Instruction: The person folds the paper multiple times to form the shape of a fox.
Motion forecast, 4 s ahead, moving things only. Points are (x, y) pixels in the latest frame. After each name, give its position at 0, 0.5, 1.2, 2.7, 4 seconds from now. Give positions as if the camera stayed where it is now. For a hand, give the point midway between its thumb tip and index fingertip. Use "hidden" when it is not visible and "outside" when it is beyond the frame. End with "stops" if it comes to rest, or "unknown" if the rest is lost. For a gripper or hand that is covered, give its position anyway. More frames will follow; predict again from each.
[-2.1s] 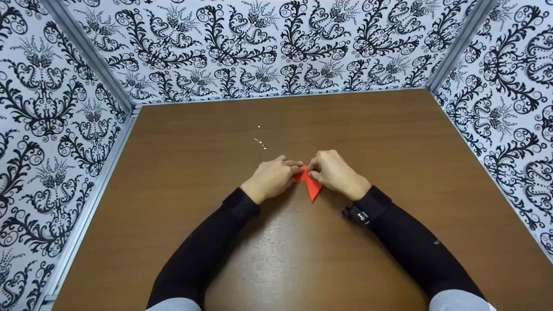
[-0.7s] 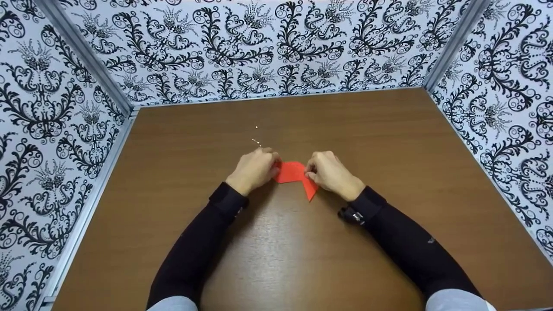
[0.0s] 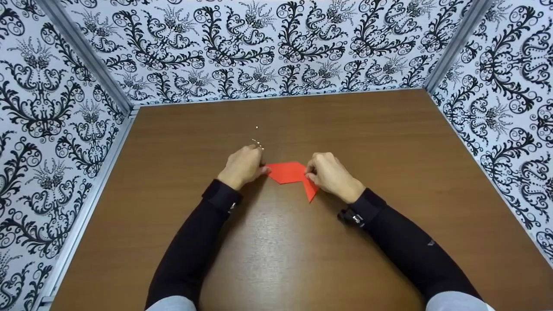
red origami paper: (294, 175) (293, 174) (293, 175) (294, 173) (304, 180)
left hand: (267, 172) (268, 171) (269, 173) (275, 164) (297, 189)

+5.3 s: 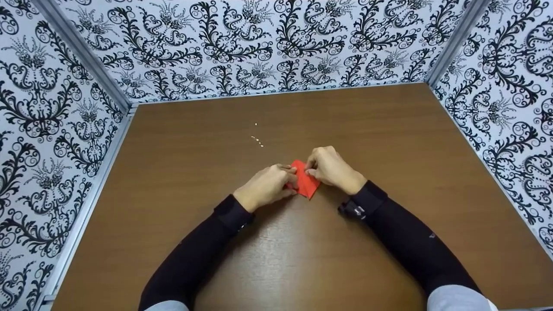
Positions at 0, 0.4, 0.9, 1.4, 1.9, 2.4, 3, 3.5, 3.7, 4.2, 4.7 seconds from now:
left hand: (297, 195) (297, 196) (297, 195) (293, 174) (295, 170) (296, 170) (289, 177) (283, 184) (282, 184) (279, 189) (278, 190)

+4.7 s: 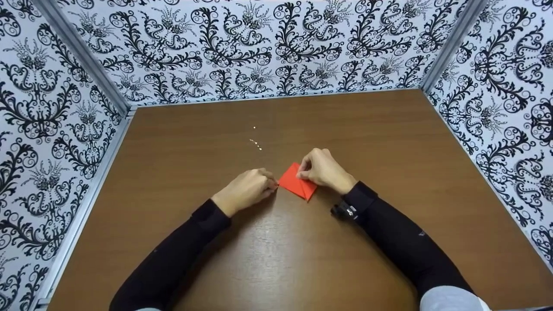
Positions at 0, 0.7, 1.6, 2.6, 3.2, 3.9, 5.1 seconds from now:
red origami paper: (297, 182) (299, 183) (298, 181) (301, 180) (300, 181) (300, 180) (301, 163)
left hand: (277, 193) (284, 188) (301, 204) (301, 204) (300, 204) (301, 204) (292, 187)
right hand: (299, 177) (300, 178) (300, 179) (303, 169) (296, 163) (296, 166) (299, 145)

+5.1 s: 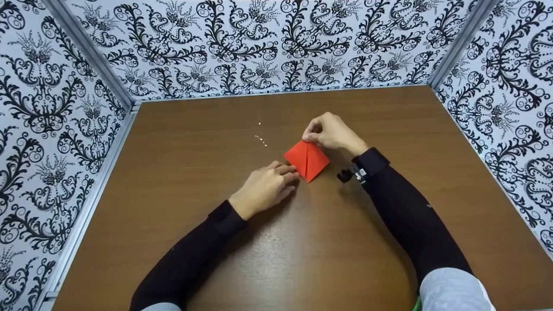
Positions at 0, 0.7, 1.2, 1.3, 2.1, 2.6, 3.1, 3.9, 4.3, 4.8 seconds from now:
red origami paper: (307, 160) (304, 145) (298, 138) (296, 137) (290, 142) (289, 153) (291, 162) (290, 166) (292, 169) (295, 167)
left hand: (298, 184) (286, 170) (275, 160) (272, 159) (259, 150) (258, 151) (263, 156) (273, 159) (283, 165) (288, 182)
right hand: (305, 142) (304, 127) (301, 124) (300, 125) (299, 139) (297, 162) (298, 182) (299, 183) (301, 167) (304, 162)

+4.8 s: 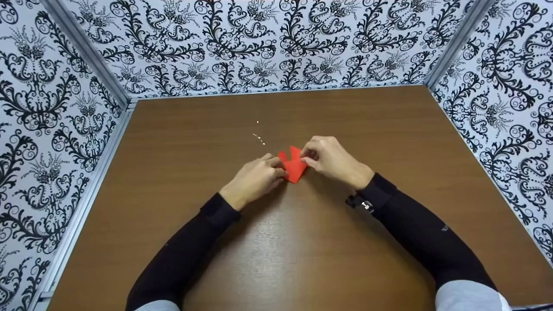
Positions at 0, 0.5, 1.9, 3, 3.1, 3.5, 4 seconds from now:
right hand: (303, 161) (301, 167) (305, 168) (309, 159) (305, 163) (298, 175) (299, 175)

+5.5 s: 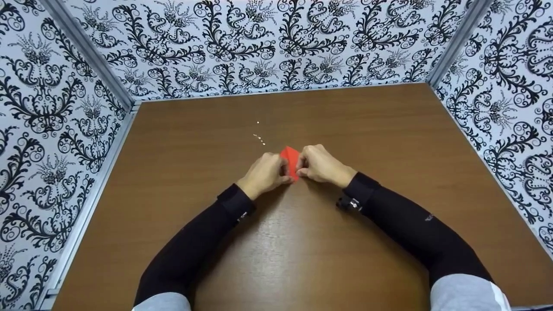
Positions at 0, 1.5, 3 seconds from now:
left hand: (291, 182) (266, 168) (250, 149)
right hand: (300, 175) (299, 175) (304, 164)

